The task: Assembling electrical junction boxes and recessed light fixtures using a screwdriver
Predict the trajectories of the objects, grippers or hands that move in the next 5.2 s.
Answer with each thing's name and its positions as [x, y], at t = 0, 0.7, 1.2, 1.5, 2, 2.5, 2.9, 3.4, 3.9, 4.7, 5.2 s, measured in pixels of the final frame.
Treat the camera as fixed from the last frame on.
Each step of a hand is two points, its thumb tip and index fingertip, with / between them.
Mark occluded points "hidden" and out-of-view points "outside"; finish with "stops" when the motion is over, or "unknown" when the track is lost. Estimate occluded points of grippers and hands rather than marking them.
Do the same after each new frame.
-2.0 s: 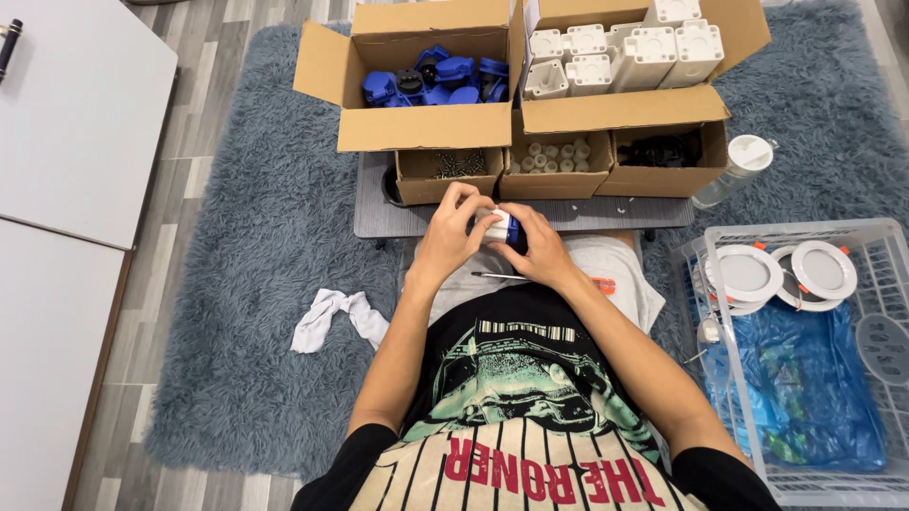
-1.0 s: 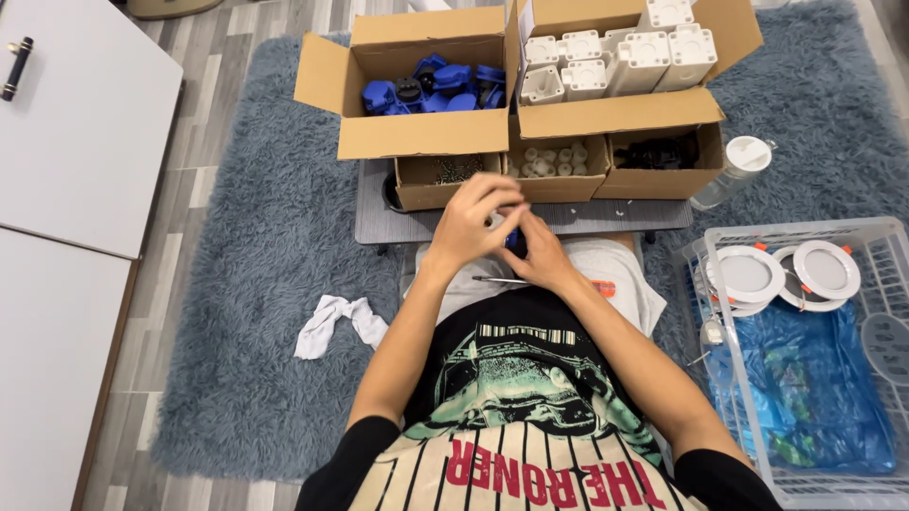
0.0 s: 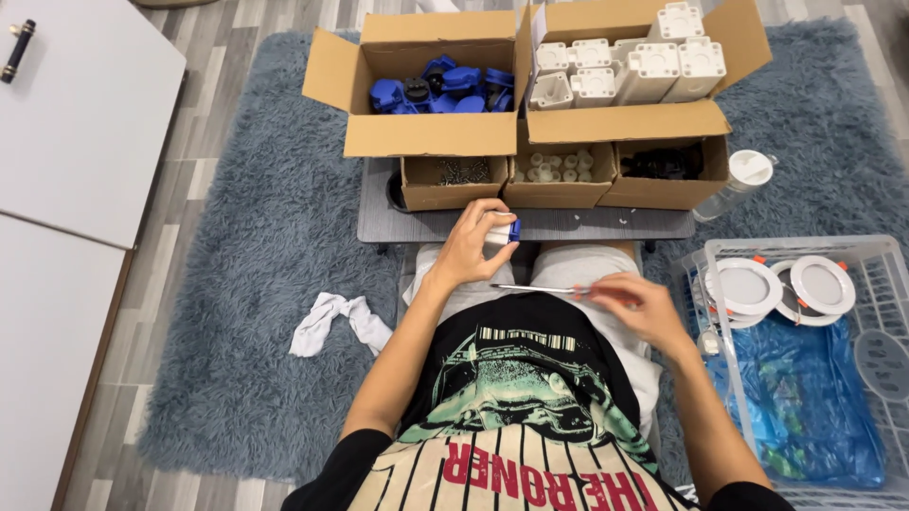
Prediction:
orange-handled screwdriver: [568, 291] [597, 263] stops
right hand: [594, 301]/[592, 287] [637, 268]/[635, 258] [636, 267]/[633, 258] [638, 265]/[628, 261] [621, 276]/[624, 262] [623, 269]/[625, 255] [620, 266]/[625, 252] [623, 268]/[620, 261] [625, 264]/[621, 256] stops

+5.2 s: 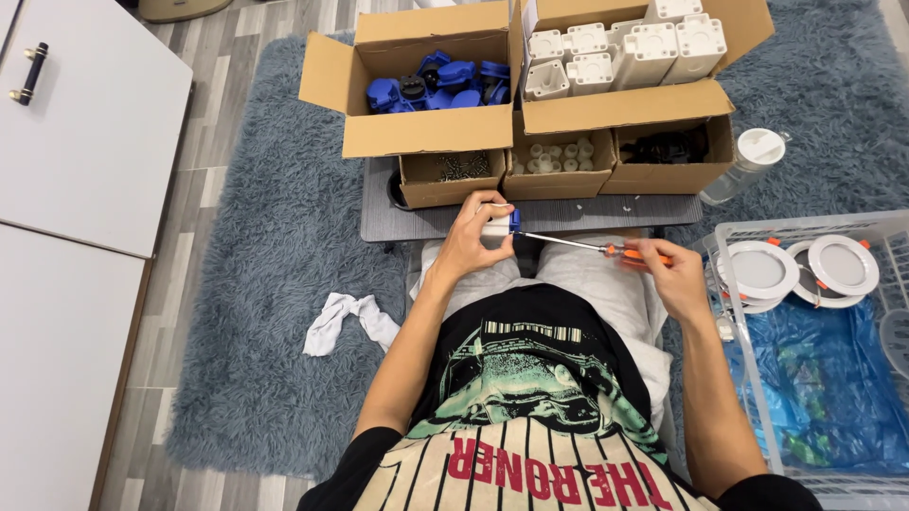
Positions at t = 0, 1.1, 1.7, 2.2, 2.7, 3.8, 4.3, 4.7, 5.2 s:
orange-handled screwdriver: [598, 248] [602, 244] [600, 246] [600, 245] [606, 242] [614, 225] [604, 235] [602, 240] [598, 243]
right hand: [635, 248]/[628, 242] [632, 257]/[638, 244] [641, 245]/[631, 240] [630, 256]/[633, 241] [649, 247]/[643, 238] [659, 238]/[662, 226] [656, 235]/[653, 229] [652, 237]/[649, 230] [650, 233]/[632, 233]

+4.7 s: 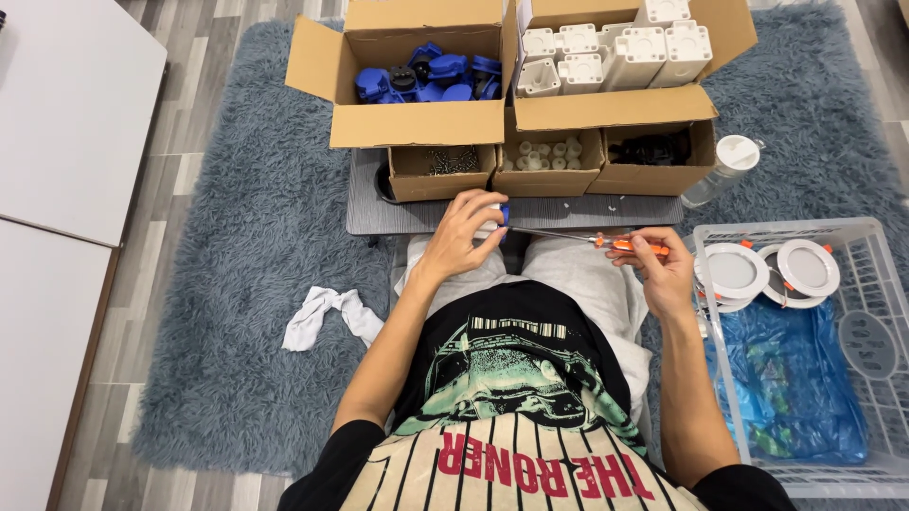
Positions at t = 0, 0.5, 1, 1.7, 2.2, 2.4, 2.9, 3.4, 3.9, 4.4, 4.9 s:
right hand: [641, 238]/[638, 232] [639, 234]/[622, 234] [608, 252]/[611, 239] [629, 232]/[614, 235] [617, 243]/[616, 232] [629, 239]/[623, 234] [628, 239]/[621, 233] [623, 242]/[621, 234] stops

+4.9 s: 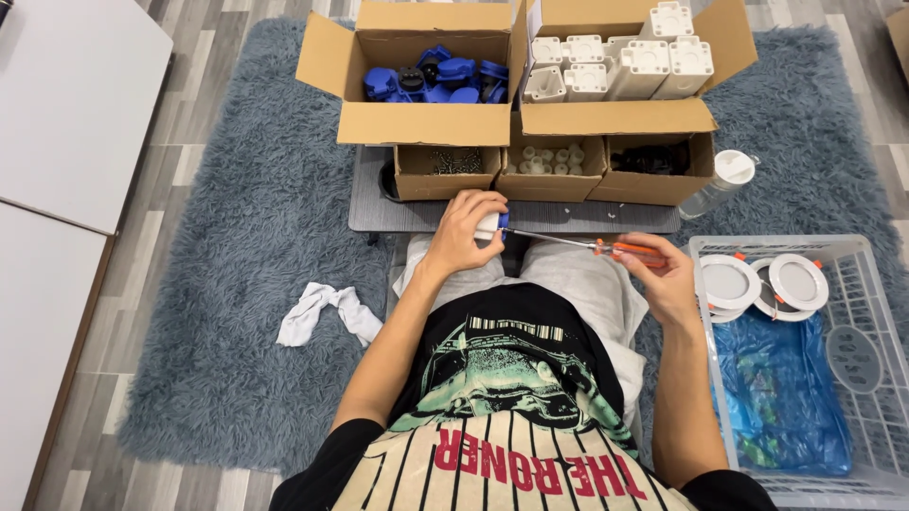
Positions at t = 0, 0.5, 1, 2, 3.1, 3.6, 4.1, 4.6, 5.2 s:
left hand: [501, 235]/[507, 210] [505, 226]/[510, 213] [463, 172]/[466, 174] [510, 234]/[509, 216] [508, 227]/[510, 220] [503, 231]/[510, 221] [500, 230]/[510, 220] [507, 225]/[510, 213] [470, 176]/[467, 180]
right hand: [620, 253]/[625, 237] [640, 247]/[631, 242] [648, 247]/[637, 239] [660, 243]/[646, 237] [622, 257]/[623, 243] [624, 249]/[618, 244] [625, 244]/[613, 244] [636, 249]/[629, 244] [648, 246]/[638, 239]

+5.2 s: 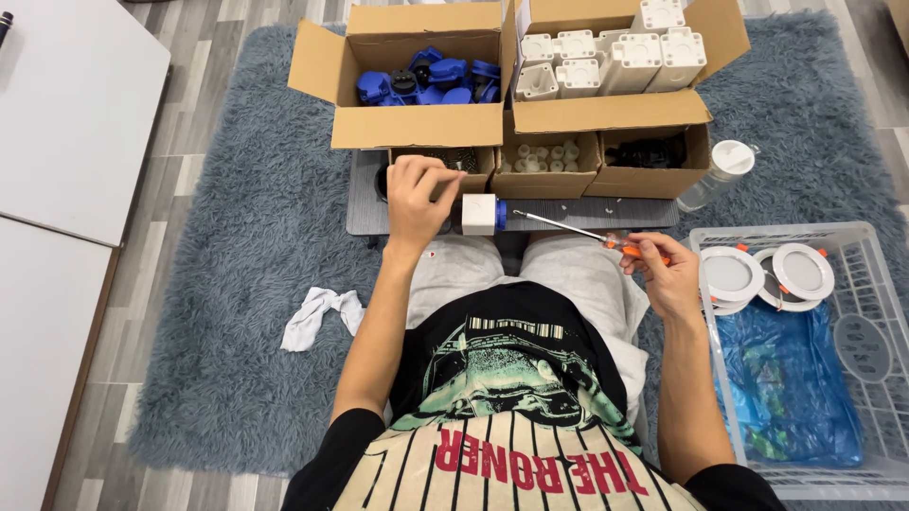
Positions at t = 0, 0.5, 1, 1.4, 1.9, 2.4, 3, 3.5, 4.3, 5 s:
orange-handled screwdriver: [599, 237] [596, 231] [594, 237] [589, 239] [586, 239] [583, 241] [585, 242] [593, 242] [551, 266] [532, 285]
left hand: [463, 175]/[460, 179] [495, 230]/[494, 189] [497, 235]/[505, 214] [503, 228]/[505, 217] [501, 227]/[504, 218] [496, 227]/[504, 220] [496, 230]/[502, 221] [503, 223]/[507, 214] [465, 179]/[461, 176] [492, 239]/[502, 214]
right hand: [645, 239]/[635, 232] [642, 242]/[636, 228] [649, 236]/[638, 229] [642, 236]/[631, 230] [621, 247]/[617, 236] [614, 250]/[618, 237] [620, 245]/[616, 238] [632, 246]/[628, 239] [588, 265]/[581, 258] [563, 286]/[559, 273]

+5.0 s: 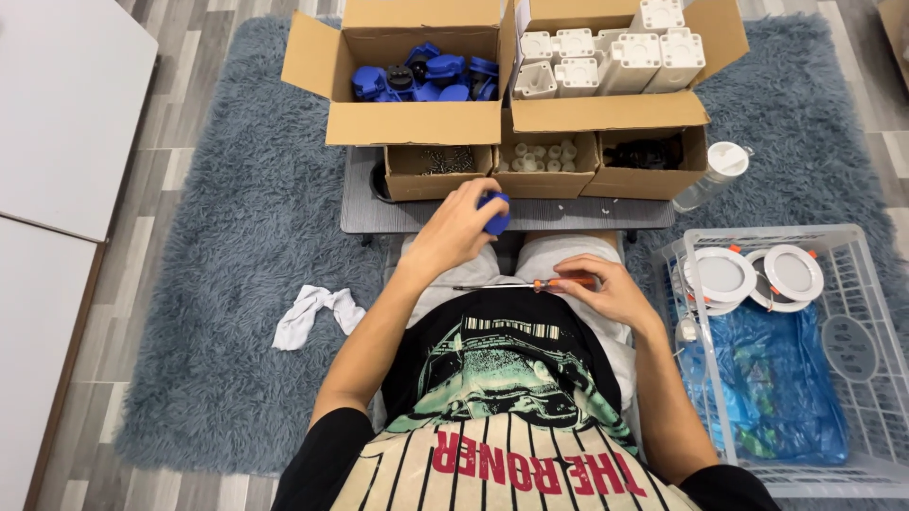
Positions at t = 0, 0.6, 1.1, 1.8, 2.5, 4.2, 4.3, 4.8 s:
blue socket cover: [494, 213] [493, 223] [505, 244] [400, 71] hidden hidden hidden hidden
left hand: [492, 239]/[502, 213] [503, 245]/[504, 214] [525, 269]/[509, 239] [434, 85]/[405, 51] [467, 163]/[464, 149] [668, 66]/[662, 37] [665, 71]/[659, 42] [706, 67]/[699, 38]
right hand: [562, 287]/[558, 273] [536, 237]/[529, 220] [531, 226]/[521, 220] [678, 150]/[677, 136] [481, 231]/[495, 221] [857, 446]/[869, 465] [853, 449]/[855, 466] [844, 495]/outside

